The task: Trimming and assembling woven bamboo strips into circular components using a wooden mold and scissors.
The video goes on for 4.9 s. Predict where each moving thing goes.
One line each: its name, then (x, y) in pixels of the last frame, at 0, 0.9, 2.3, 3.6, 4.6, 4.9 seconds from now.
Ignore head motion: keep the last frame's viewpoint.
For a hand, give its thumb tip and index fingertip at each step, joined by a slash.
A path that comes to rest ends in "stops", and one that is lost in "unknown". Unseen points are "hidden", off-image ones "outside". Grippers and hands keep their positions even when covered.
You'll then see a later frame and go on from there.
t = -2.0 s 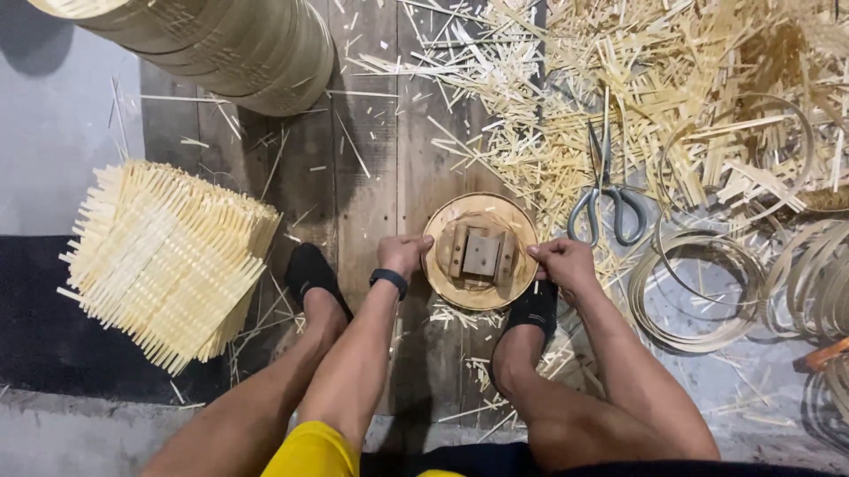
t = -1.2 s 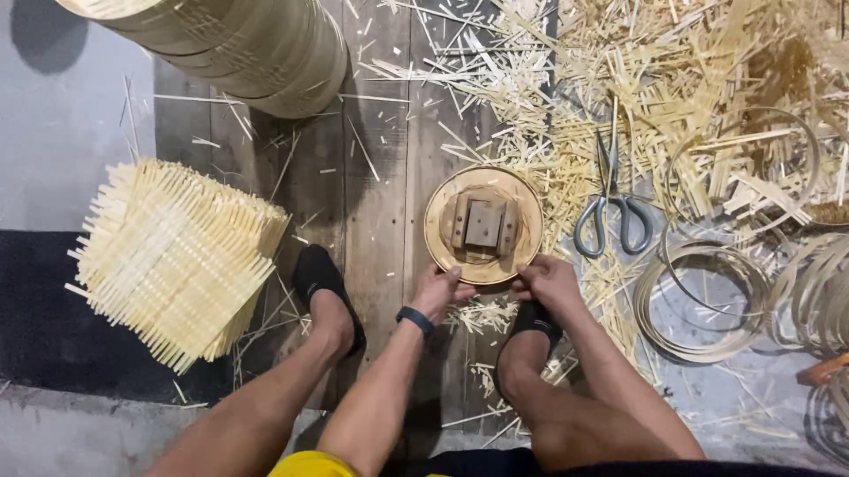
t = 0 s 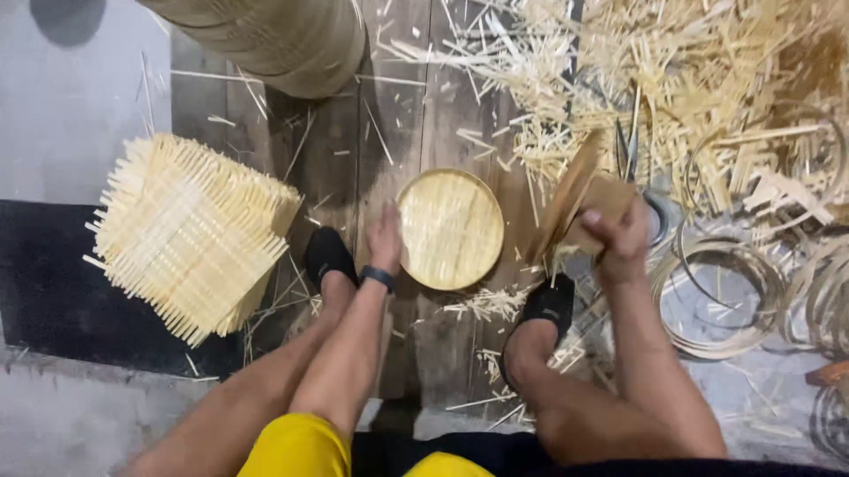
round wooden mold with block handle: (578, 205) (606, 209) (606, 209) (602, 212) (502, 194) (499, 195)
round woven bamboo tray: (450, 229) (457, 228) outside outside hidden hidden
woven bamboo mat: (186, 241) (186, 241) (186, 241) (186, 241) (186, 241) (169, 232)
left hand: (388, 210)/(403, 232) (449, 300)/(465, 274) (374, 105)/(388, 79) outside (344, 219)/(323, 159) (246, 265)/(239, 255)
right hand: (593, 222)/(600, 194) (540, 205)/(544, 189) (527, 276)/(528, 269) (588, 218)/(666, 187) (533, 232)/(526, 241) (541, 235)/(535, 238)

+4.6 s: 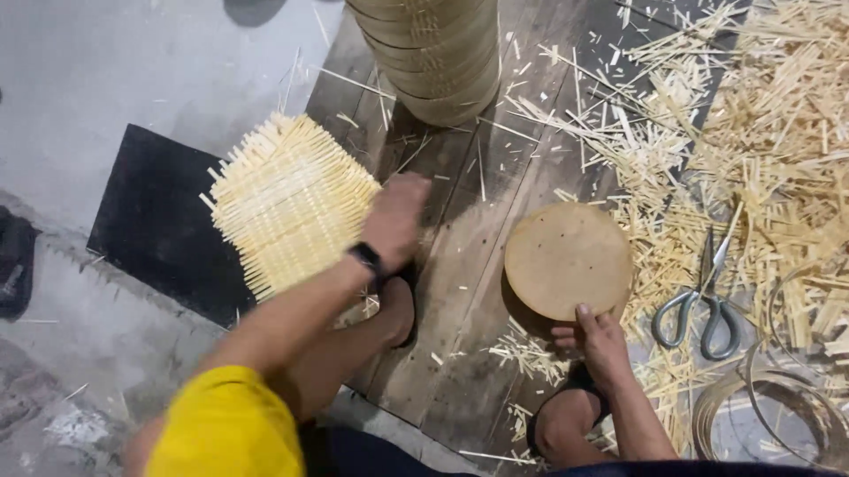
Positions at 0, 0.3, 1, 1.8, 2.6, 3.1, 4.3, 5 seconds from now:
woven bamboo mat: (292, 205) (283, 200) (576, 267) (555, 263) (572, 272) stops
thin bamboo hoop: hidden hidden hidden hidden (608, 394) (604, 429) (566, 265) (557, 274)
left hand: (419, 238)/(423, 182) (320, 250)/(314, 239) (544, 300)/(537, 287) (501, 246)/(478, 224) (582, 273)/(590, 298) (560, 234)/(544, 301) (505, 224)/(502, 226) (498, 249)/(493, 239)
right hand: (583, 305)/(571, 311) (589, 311)/(580, 312) (613, 290)/(618, 280) (752, 337)/(776, 338) (624, 299)/(636, 285) (578, 313)/(569, 294) (627, 285)/(635, 273) (619, 289)/(628, 285)

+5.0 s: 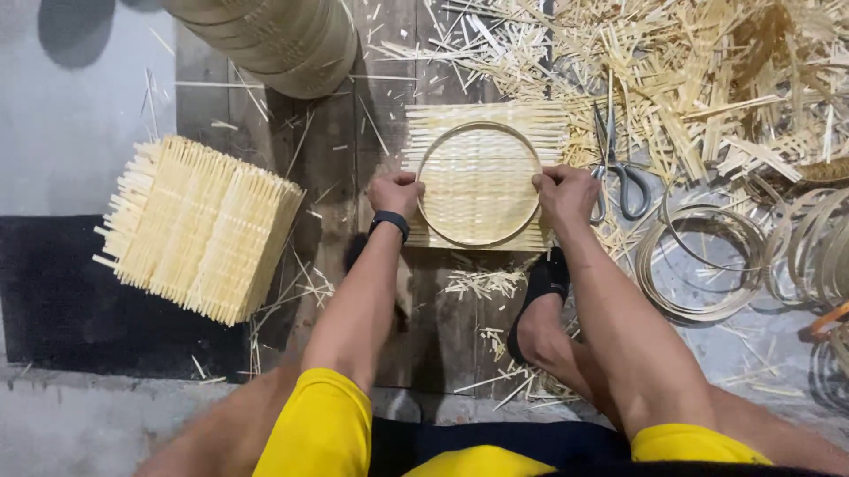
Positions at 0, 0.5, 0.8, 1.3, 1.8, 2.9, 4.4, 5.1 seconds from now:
round wooden mold with block handle: hidden hidden hidden hidden hidden (481, 173) (487, 195) (499, 209)
woven bamboo mat: (482, 176) (482, 176) (482, 176) (498, 155) (480, 152) (492, 178) (492, 188) (502, 202)
large metal scissors: (612, 167) (612, 167) (612, 167) (612, 167) (612, 167) (612, 167) (564, 199) (550, 195)
left hand: (420, 184)/(412, 176) (422, 184)/(417, 178) (423, 187)/(418, 180) (476, 120)/(478, 102) (477, 114)/(477, 119) (457, 218)/(476, 209) (494, 225)/(475, 155) (498, 236)/(495, 169)
right hand: (537, 175)/(544, 168) (538, 177)/(545, 170) (541, 182)/(549, 175) (448, 234)/(463, 185) (489, 139)/(488, 112) (629, 212)/(633, 205) (553, 220)/(572, 232) (561, 212)/(595, 203)

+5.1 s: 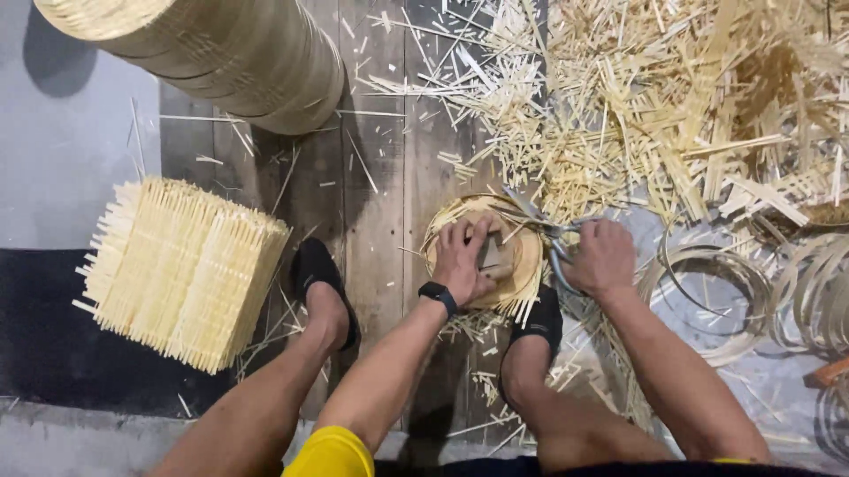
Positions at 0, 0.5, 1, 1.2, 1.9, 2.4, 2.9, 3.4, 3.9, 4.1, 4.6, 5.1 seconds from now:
round wooden mold with block handle: (490, 252) (480, 249) (478, 245) (481, 246) (477, 249) (474, 249) (471, 250) (466, 249) (470, 250) (472, 247) (475, 249) (465, 248)
woven bamboo mat: (486, 256) (476, 254) (469, 250) (473, 248) (471, 249) (469, 249) (468, 250) (463, 249) (466, 250) (467, 247) (473, 249) (464, 248)
large metal scissors: (549, 231) (543, 224) (544, 225) (548, 224) (548, 220) (541, 221) (540, 222) (535, 220) (535, 220) (535, 219) (541, 217) (603, 193)
left hand: (489, 279)/(485, 212) (469, 280)/(498, 220) (476, 263)/(470, 207) (478, 267)/(471, 209) (492, 276)/(469, 215) (485, 275)/(484, 226) (474, 282)/(473, 214) (480, 299)/(476, 208) (475, 271)/(471, 209) (503, 257)/(464, 211) (493, 285)/(495, 226) (483, 252)/(483, 213)
right hand: (560, 250)/(597, 241) (560, 244)/(580, 225) (564, 238)/(578, 226) (556, 243)/(587, 226) (557, 240)/(579, 218) (559, 232)/(570, 222) (552, 238)/(579, 224) (553, 239)/(574, 224) (550, 236)/(573, 223) (552, 237)/(578, 221) (553, 240)/(580, 222) (587, 222)/(612, 216)

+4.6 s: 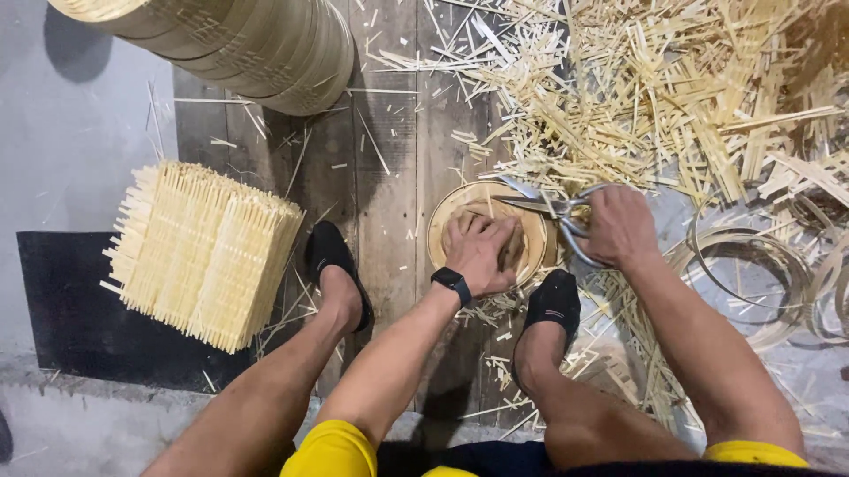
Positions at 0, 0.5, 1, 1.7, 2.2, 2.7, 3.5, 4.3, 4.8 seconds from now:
round wooden mold with block handle: (488, 236) (478, 235) (495, 244) (500, 240) (498, 227) (495, 220) (497, 234) (607, 216) (606, 221)
woven bamboo mat: (487, 236) (476, 235) (498, 240) (500, 240) (499, 228) (488, 217) (456, 234) (480, 196) outside
thin bamboo hoop: hidden hidden (498, 237) (500, 240) (499, 228) (488, 217) (460, 232) (480, 196) (347, 106)
large metal scissors: (557, 208) (628, 180) (617, 189) stops
left hand: (507, 273)/(510, 212) (497, 239)/(497, 199) (494, 186)/(490, 186) (447, 228)/(447, 227) (467, 266)/(474, 259) (446, 253)/(430, 221) (413, 216)/(434, 223) (465, 267)/(476, 241) outside
right hand: (571, 226)/(601, 207) (608, 207)/(635, 201) (548, 224)/(552, 226) (553, 240)/(558, 247) (542, 259)/(541, 267) (513, 256)/(569, 204) (501, 250)/(533, 201) (626, 227)/(641, 196) (627, 229)/(636, 199)

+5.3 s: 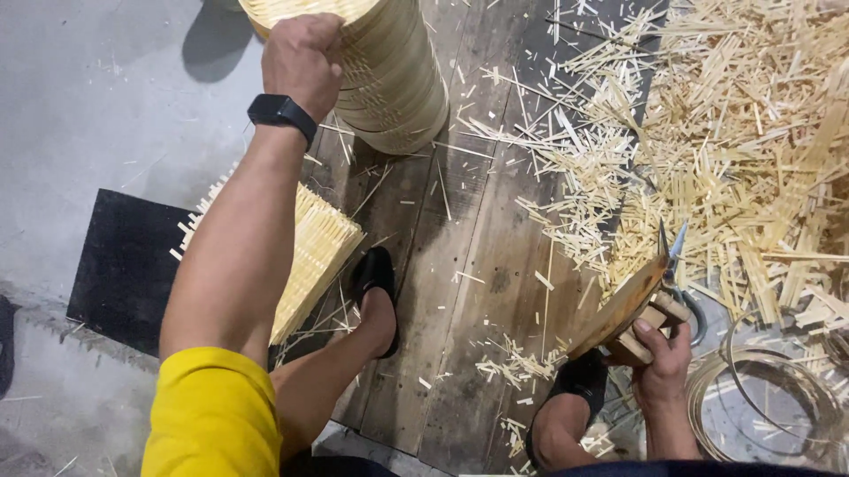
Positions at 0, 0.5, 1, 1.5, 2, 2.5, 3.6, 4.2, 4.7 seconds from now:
round wooden mold with block handle: (629, 313) (627, 318) (549, 298) (531, 290) (523, 292) hidden hidden hidden hidden
woven bamboo mat: (316, 7) outside (318, 10) (318, 10) (318, 10) hidden hidden hidden hidden
woven bamboo mat: (300, 254) (300, 254) (300, 254) (266, 246) (235, 251) (533, 299) (541, 317) (534, 313) (531, 309)
thin bamboo hoop: (316, 7) outside (318, 10) (318, 10) (318, 10) hidden hidden hidden hidden
left hand: (327, 54)/(341, 26) (337, 68)/(347, 42) (507, 273)/(505, 263) (317, 255)/(307, 244) (305, 230)/(299, 238) (514, 344)/(514, 325) (506, 265)/(497, 229) (498, 296)/(486, 257) (504, 302)/(491, 253)
right hand: (644, 323)/(653, 305) (646, 328)/(655, 307) (622, 288)/(577, 280) (595, 311)/(583, 317) (613, 312)/(612, 307) (580, 318)/(587, 314) (541, 308)/(560, 233) (542, 313)/(554, 240) (538, 308)/(564, 225)

